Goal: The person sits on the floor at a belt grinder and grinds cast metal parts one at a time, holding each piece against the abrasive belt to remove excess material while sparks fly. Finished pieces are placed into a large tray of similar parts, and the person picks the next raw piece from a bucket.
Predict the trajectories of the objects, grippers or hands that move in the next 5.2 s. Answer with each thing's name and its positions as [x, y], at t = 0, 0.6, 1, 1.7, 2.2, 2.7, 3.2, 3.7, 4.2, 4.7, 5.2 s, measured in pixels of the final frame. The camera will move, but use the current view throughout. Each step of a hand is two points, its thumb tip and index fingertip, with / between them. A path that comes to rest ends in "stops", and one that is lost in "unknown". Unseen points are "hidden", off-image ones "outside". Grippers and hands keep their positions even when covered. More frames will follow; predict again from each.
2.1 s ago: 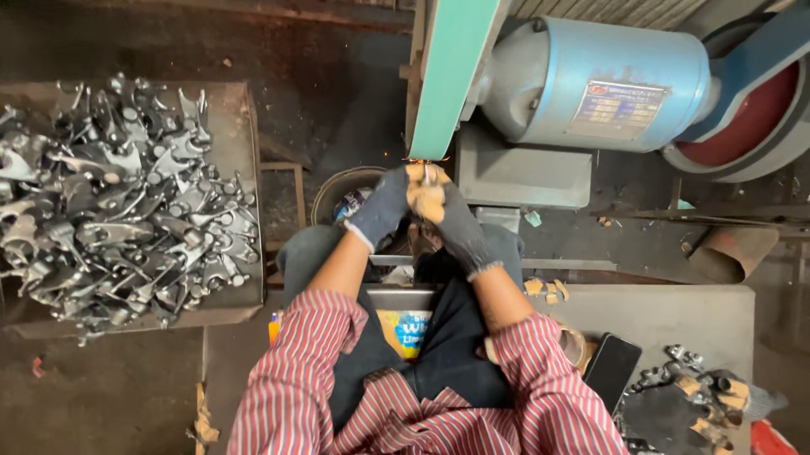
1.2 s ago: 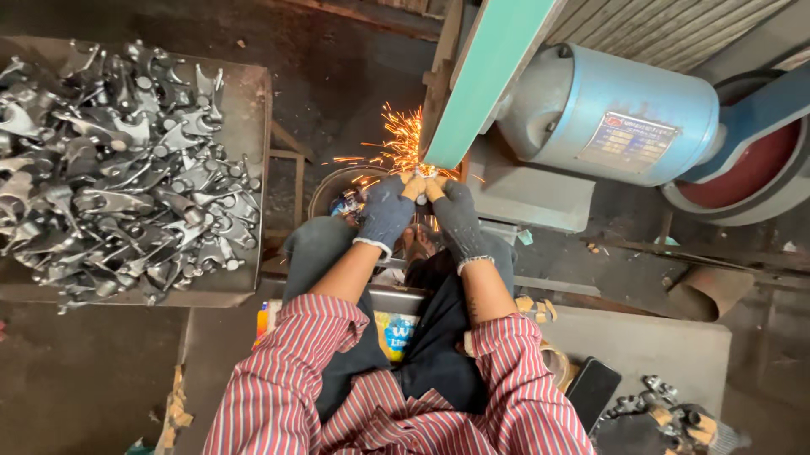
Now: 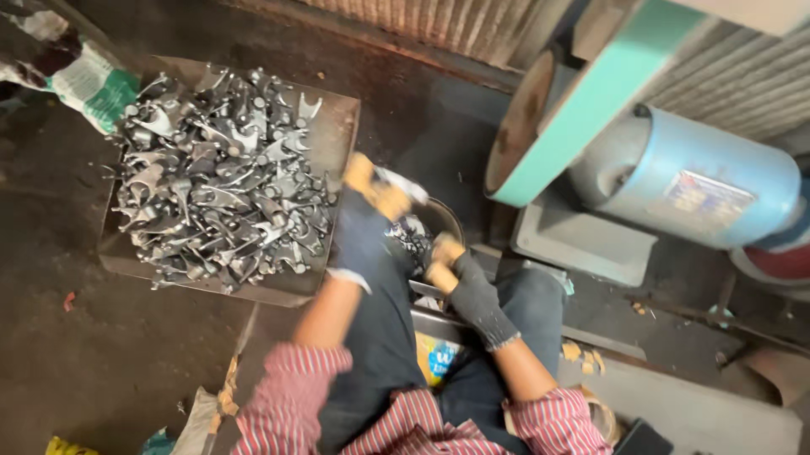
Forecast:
cast metal shift fork: [397, 185] [484, 210] [489, 206] [519, 218] [493, 236] [494, 239] [486, 212] [495, 216] [484, 217] [501, 224] [481, 274]
left hand: [401, 199]/[393, 186] [480, 223]/[478, 213] [484, 210]/[486, 209] [514, 230]/[517, 226] [491, 247]/[494, 233] [488, 259]/[492, 245] [482, 223]/[477, 220] [492, 226]/[494, 210] [479, 222]/[481, 220] [494, 229]/[488, 225] [478, 306]/[474, 268]
right hand: [435, 272]/[439, 250] [490, 211]/[469, 212] [492, 219]/[486, 220] [530, 227]/[527, 220] [500, 233]/[493, 227] [496, 243]/[496, 234] [486, 216]/[481, 221] [502, 219]/[482, 214] [491, 224]/[483, 226] [508, 230]/[498, 228] [477, 285]/[479, 278]

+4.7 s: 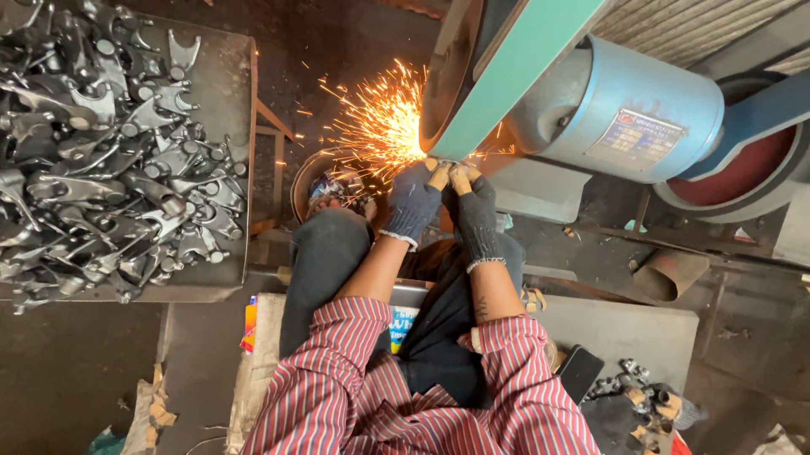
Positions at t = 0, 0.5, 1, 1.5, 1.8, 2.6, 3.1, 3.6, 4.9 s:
cast metal shift fork: [449, 164] [439, 228] [447, 198] [456, 249] [466, 235] [473, 188] [479, 156] [494, 164] [233, 126]
cast metal shift fork: [182, 56] [182, 56] [182, 56] [182, 56] [182, 56] [182, 56] [182, 56] [182, 56] [460, 170]
left hand: [443, 170]/[435, 166] [434, 255]/[426, 216] [447, 208]/[452, 194] [464, 274]/[452, 221] [462, 266]/[471, 237] [467, 211]/[467, 163] [472, 169]/[463, 171] [456, 166]/[445, 152] [485, 192]/[472, 182]
right hand: [457, 170]/[447, 169] [433, 234]/[433, 226] [428, 212]/[422, 189] [442, 255]/[431, 234] [452, 260]/[454, 220] [469, 183]/[454, 186] [478, 171]/[466, 170] [501, 172]/[498, 155] [496, 169]/[475, 179]

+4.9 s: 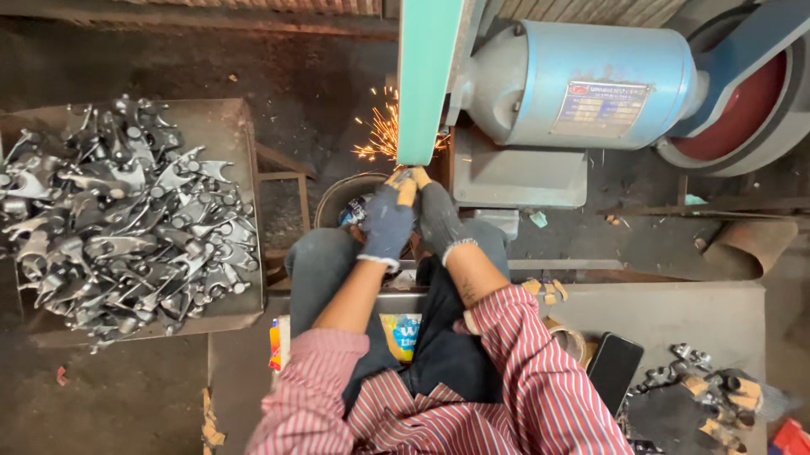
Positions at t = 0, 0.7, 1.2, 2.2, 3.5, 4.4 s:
cast metal shift fork: [408, 172] [420, 174] [409, 203] [418, 170] [399, 211] [396, 215]
left hand: [412, 184]/[407, 179] [423, 177]/[424, 172] [414, 221]/[420, 205] [419, 181]/[428, 177] [415, 235]/[406, 209] [409, 248]/[405, 237]
right hand: [419, 165]/[405, 176] [436, 172]/[428, 178] [418, 200]/[415, 194] [418, 171]/[417, 178] [411, 225]/[414, 219] [406, 233]/[419, 231]

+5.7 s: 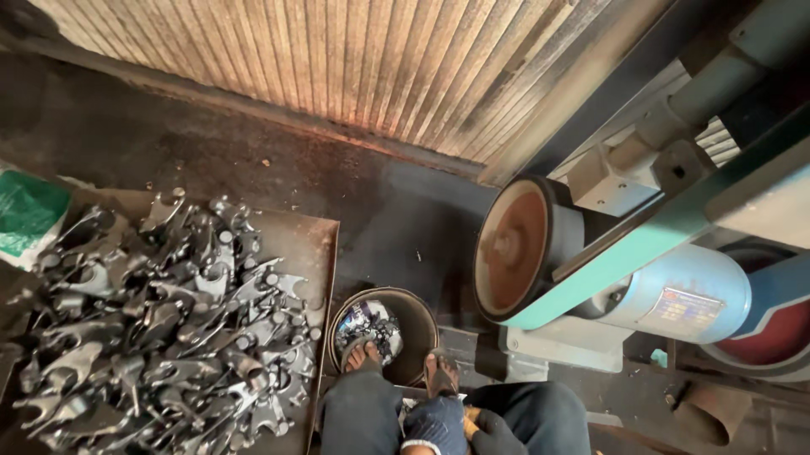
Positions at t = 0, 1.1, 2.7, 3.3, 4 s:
cast metal shift fork: hidden [468, 327] hidden hidden [486, 66]
left hand: [458, 441]/[449, 419] [470, 340]/[463, 330] [452, 199]/[448, 191] [447, 145]/[445, 145] [493, 75]/[488, 49]
right hand: [452, 412]/[450, 406] [481, 319]/[491, 295] [519, 82]/[499, 48] [499, 23]/[467, 20] [490, 70]/[480, 75]

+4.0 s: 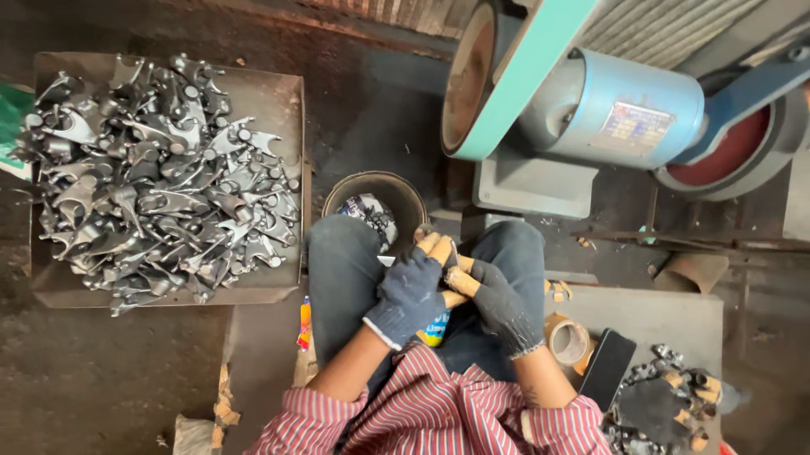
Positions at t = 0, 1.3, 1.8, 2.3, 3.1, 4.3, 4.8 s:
cast metal shift fork: [448, 263] hidden [409, 187] [406, 182] [439, 169] [429, 191] [428, 191]
left hand: [462, 286]/[448, 235] [426, 139]/[426, 101] [491, 248]/[509, 215] [501, 243]/[512, 212] [431, 166]/[431, 152] [416, 198]/[412, 181] [414, 197]/[414, 174]
right hand: [456, 277]/[439, 266] [417, 194]/[413, 183] [419, 192]/[414, 193] [418, 188]/[412, 188] [439, 195]/[432, 179] [431, 203]/[427, 181] [433, 204]/[421, 205]

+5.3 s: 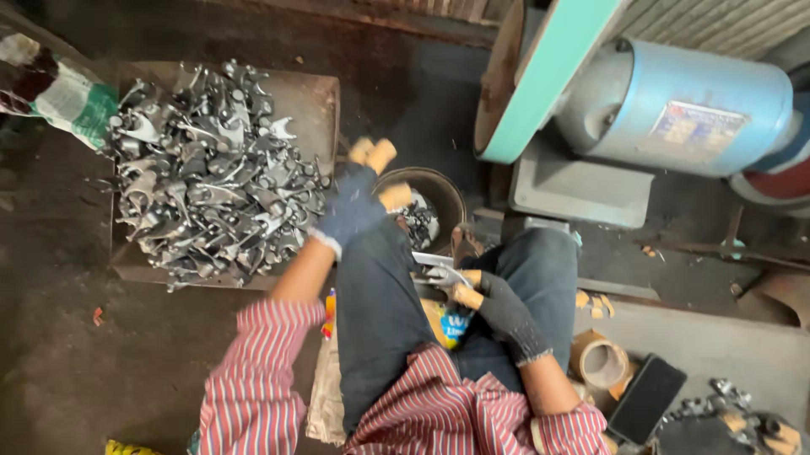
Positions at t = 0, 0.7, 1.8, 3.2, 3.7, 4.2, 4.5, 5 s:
cast metal shift fork: [447, 277] [439, 298] [435, 298] [461, 261] [437, 299] [428, 341] [429, 365] [421, 344]
dark work glove with taped fingertips: [700, 437] [700, 437] [700, 437] [700, 437] [700, 437] [700, 437] [700, 437] [590, 453]
left hand: [405, 196]/[387, 146] [334, 138]/[306, 96] [341, 122]/[352, 92] [422, 254]/[412, 215] [433, 332]/[425, 296] outside outside outside
right hand: [456, 290]/[446, 287] [445, 312]/[445, 304] [437, 309]/[437, 302] [464, 275]/[455, 278] [434, 316]/[425, 317] [482, 362]/[469, 353] [495, 400]/[483, 391] [502, 391]/[489, 386]

